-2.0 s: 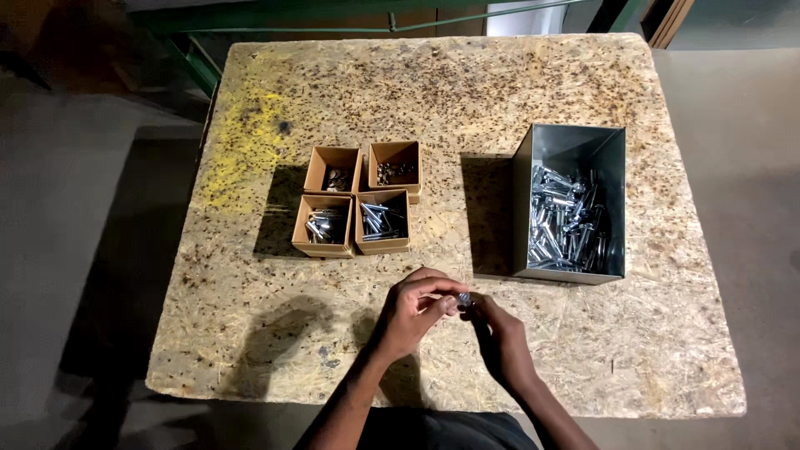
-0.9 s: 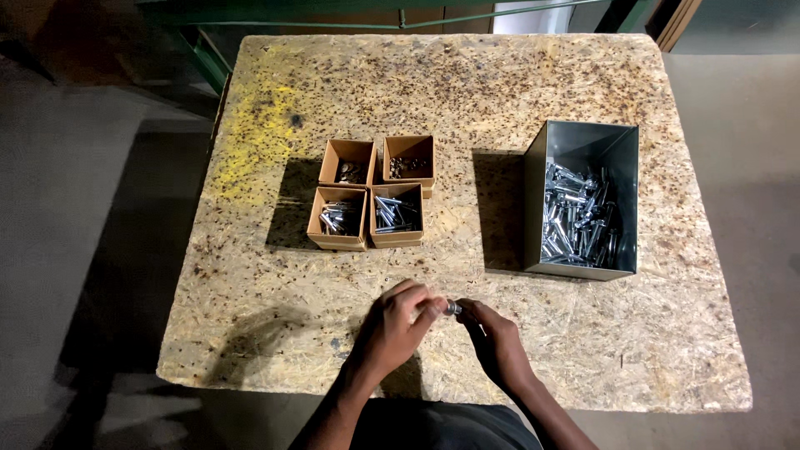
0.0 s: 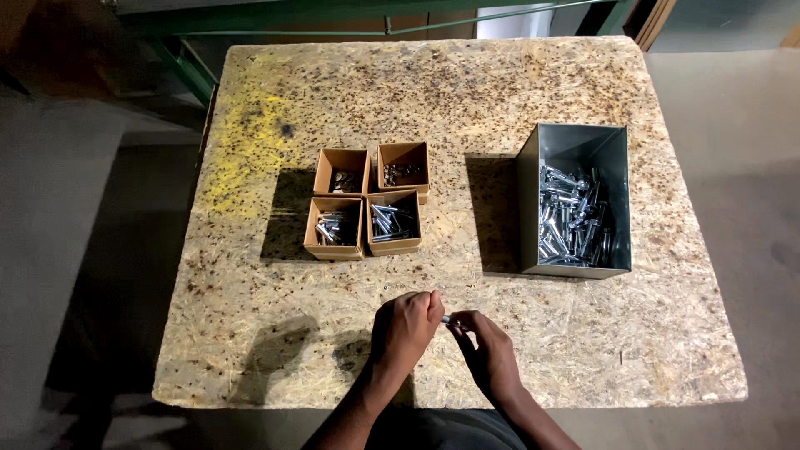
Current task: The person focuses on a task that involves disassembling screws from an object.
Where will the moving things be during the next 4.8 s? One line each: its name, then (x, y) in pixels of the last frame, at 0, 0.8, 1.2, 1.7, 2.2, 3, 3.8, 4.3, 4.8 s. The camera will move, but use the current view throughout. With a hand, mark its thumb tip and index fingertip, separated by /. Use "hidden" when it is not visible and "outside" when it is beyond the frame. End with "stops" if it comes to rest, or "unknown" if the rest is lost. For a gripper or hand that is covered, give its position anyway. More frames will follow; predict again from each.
silver anchor sleeve: (450, 321) (458, 319) (469, 302) (465, 296) (450, 304) (443, 306) (435, 294) hidden hidden
left hand: (436, 294)/(423, 323) (448, 315)/(452, 308) (472, 280)/(451, 284) (428, 169)/(409, 183) (443, 289)/(446, 281) (437, 294)/(440, 288) (424, 274)/(425, 274) (381, 239)/(382, 235) (451, 307)/(457, 304)
right hand: (450, 329)/(455, 323) (452, 331)/(460, 321) (462, 313)/(469, 300) (461, 308)/(472, 301) (444, 326)/(451, 306) (439, 312)/(434, 302) (437, 306)/(441, 295) (546, 263)/(544, 257) (545, 236)/(552, 232)

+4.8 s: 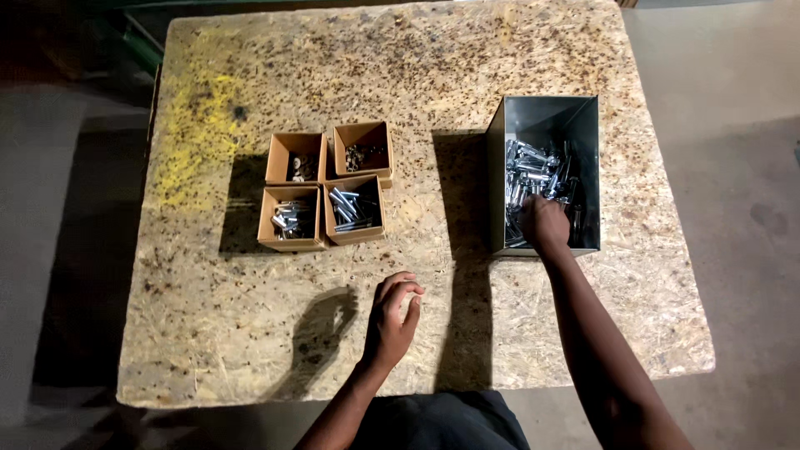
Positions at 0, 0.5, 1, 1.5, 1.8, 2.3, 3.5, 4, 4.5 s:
silver anchor sleeve: hidden (486, 305) (460, 326) (454, 322) (446, 316) (441, 312) (406, 304) (374, 315) (380, 277)
left hand: (416, 298)/(421, 295) (476, 309)/(489, 292) (457, 303)/(443, 317) (441, 323)/(453, 315) (437, 305)/(426, 313) (376, 192)/(371, 206) (318, 195)/(307, 156) (326, 251)/(332, 250) (322, 272)/(330, 262)
right hand: (519, 214)/(526, 210) (486, 311)/(477, 298) (461, 331)/(459, 308) (456, 324)/(453, 299) (444, 324)/(437, 305) (443, 319)/(436, 300) (405, 314)/(408, 303) (378, 322)/(372, 312) (377, 292)/(386, 272)

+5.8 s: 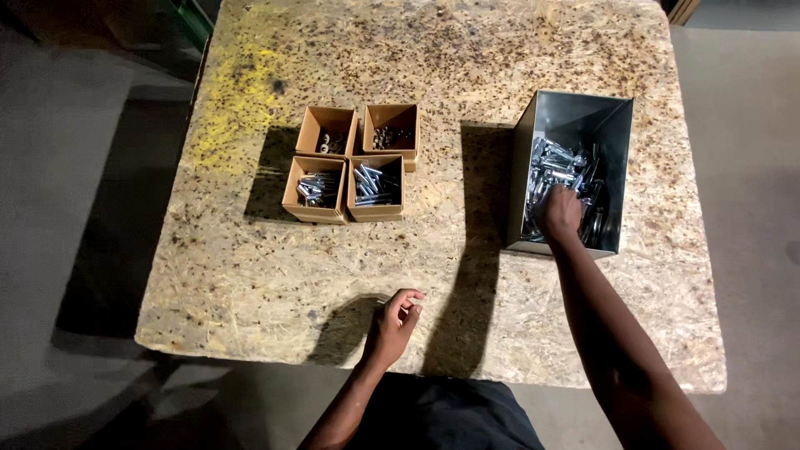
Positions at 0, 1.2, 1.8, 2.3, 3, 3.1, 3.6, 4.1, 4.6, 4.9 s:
silver anchor sleeve: hidden (469, 287) (457, 291) (444, 290) (428, 290) (421, 286) (401, 289) (365, 281) (371, 263) (371, 182)
small metal washer: hidden (463, 285) (450, 289) (436, 284) (418, 276) (415, 275) hidden hidden hidden hidden
left hand: (415, 307)/(420, 299) (455, 292)/(468, 283) (446, 280)/(446, 277) (435, 280)/(427, 282) (421, 278)/(431, 263) (421, 286)/(430, 270) (333, 160)/(299, 112) (340, 226)/(345, 220) (315, 250)/(320, 225) (336, 262)/(338, 247)
right hand: (543, 206)/(549, 204) (475, 300)/(465, 281) (461, 306)/(451, 288) (445, 302)/(438, 283) (429, 299)/(419, 280) (422, 296)/(415, 284) (404, 303)/(395, 282) (365, 300)/(365, 281) (377, 284)/(382, 257) (386, 190)/(404, 167)

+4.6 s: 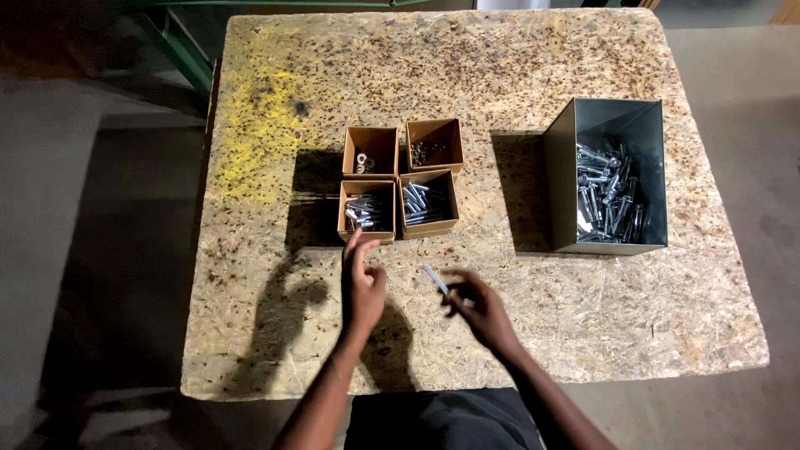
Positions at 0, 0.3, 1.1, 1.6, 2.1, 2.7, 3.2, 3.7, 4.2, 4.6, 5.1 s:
silver anchor sleeve: (436, 279) (442, 198) hidden hidden hidden hidden hidden hidden hidden hidden hidden
silver anchor sleeve: hidden hidden hidden hidden (569, 274) (550, 281) (541, 287) (551, 282) (547, 287) (541, 282) (514, 272)
left hand: (378, 271)/(380, 245) (400, 282)/(400, 266) (464, 289)/(470, 286) (507, 303)/(506, 300) (566, 273)/(572, 262) (551, 280)/(539, 271) (531, 282)/(520, 259) (487, 322)/(484, 296) (500, 309)/(486, 302) (485, 249)/(492, 239) (518, 270)/(510, 257)
right hand: (447, 299)/(446, 271) (465, 205)/(470, 180) (581, 219)/(581, 211) (567, 211)/(583, 227) (557, 281)/(549, 273) (542, 286)/(536, 257) (528, 295)/(525, 266) (554, 284)/(545, 268) (551, 288)/(540, 274) (543, 284)/(531, 271) (518, 275)/(508, 267)

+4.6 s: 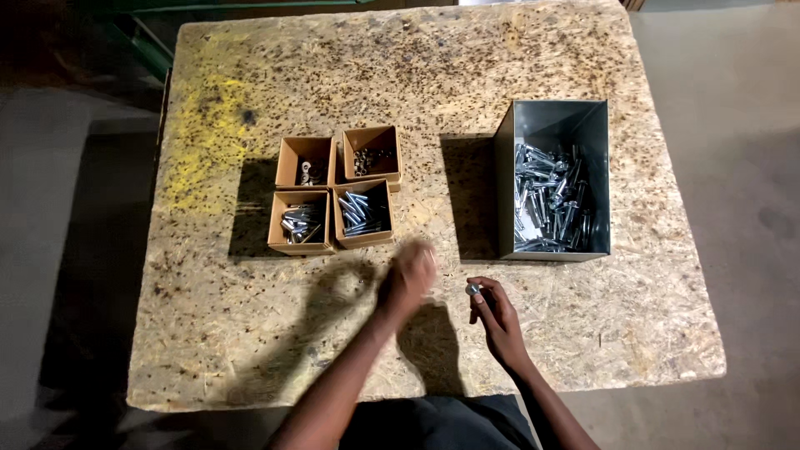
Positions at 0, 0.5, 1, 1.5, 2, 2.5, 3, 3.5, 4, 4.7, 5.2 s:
silver anchor sleeve: (476, 294) (450, 283) (411, 289) (401, 298) (391, 291) hidden hidden hidden hidden hidden hidden
silver anchor sleeve: hidden hidden hidden hidden hidden hidden hidden hidden (487, 315) (460, 315) (450, 316)
small metal washer: hidden hidden hidden hidden hidden hidden hidden hidden (480, 310) (452, 311) (442, 314)
left hand: (424, 260)/(429, 250) (443, 285)/(441, 270) (346, 200)/(352, 201) (399, 295)/(399, 289) (288, 225)/(269, 201) (377, 284)/(371, 279) (409, 305)/(409, 298) (439, 308)/(442, 297) (475, 309)/(477, 304) (442, 304)/(420, 328) (436, 322)/(445, 310)
right hand: (477, 296)/(469, 283) (453, 287)/(445, 278) (412, 295)/(408, 286) (396, 301)/(401, 291) (392, 299)/(391, 288) (395, 225)/(387, 199) (522, 224)/(523, 219) (534, 232)/(529, 218) (491, 320)/(481, 308) (468, 325)/(459, 314) (457, 326)/(448, 315)

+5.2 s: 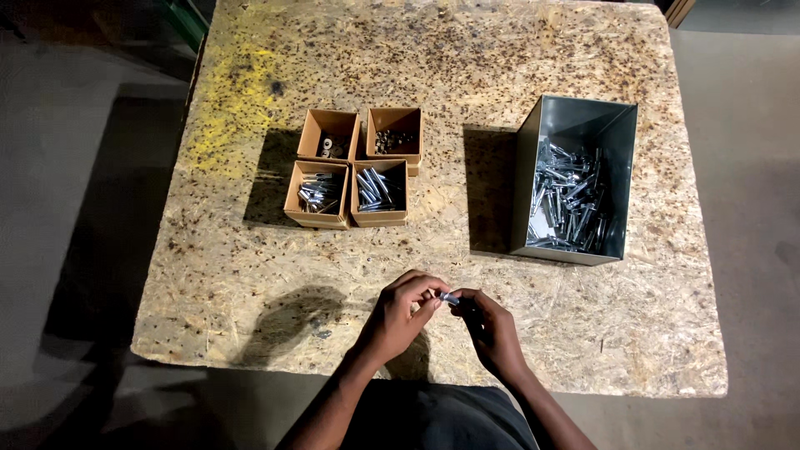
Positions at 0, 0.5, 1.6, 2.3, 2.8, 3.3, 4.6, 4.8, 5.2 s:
silver anchor sleeve: (451, 299) (440, 299) (442, 292) (433, 296) (404, 289) (406, 272) hidden hidden hidden
silver sleeve anchor bolt: hidden hidden hidden hidden hidden hidden hidden (544, 241) (499, 294)
left hand: (438, 301)/(448, 291) (425, 282)/(422, 294) (432, 287)/(438, 278) (354, 164)/(331, 125) (361, 229)/(366, 222) (332, 249)/(333, 239) (449, 285)/(458, 278) (479, 277)/(492, 264) (488, 291)/(484, 291)
right hand: (458, 311)/(449, 298) (448, 306)/(446, 299) (437, 298)/(442, 291) (433, 304)/(433, 298) (411, 303)/(406, 289) (414, 284)/(413, 270) (542, 215)/(545, 215) (543, 253)/(540, 234) (499, 301)/(486, 287)

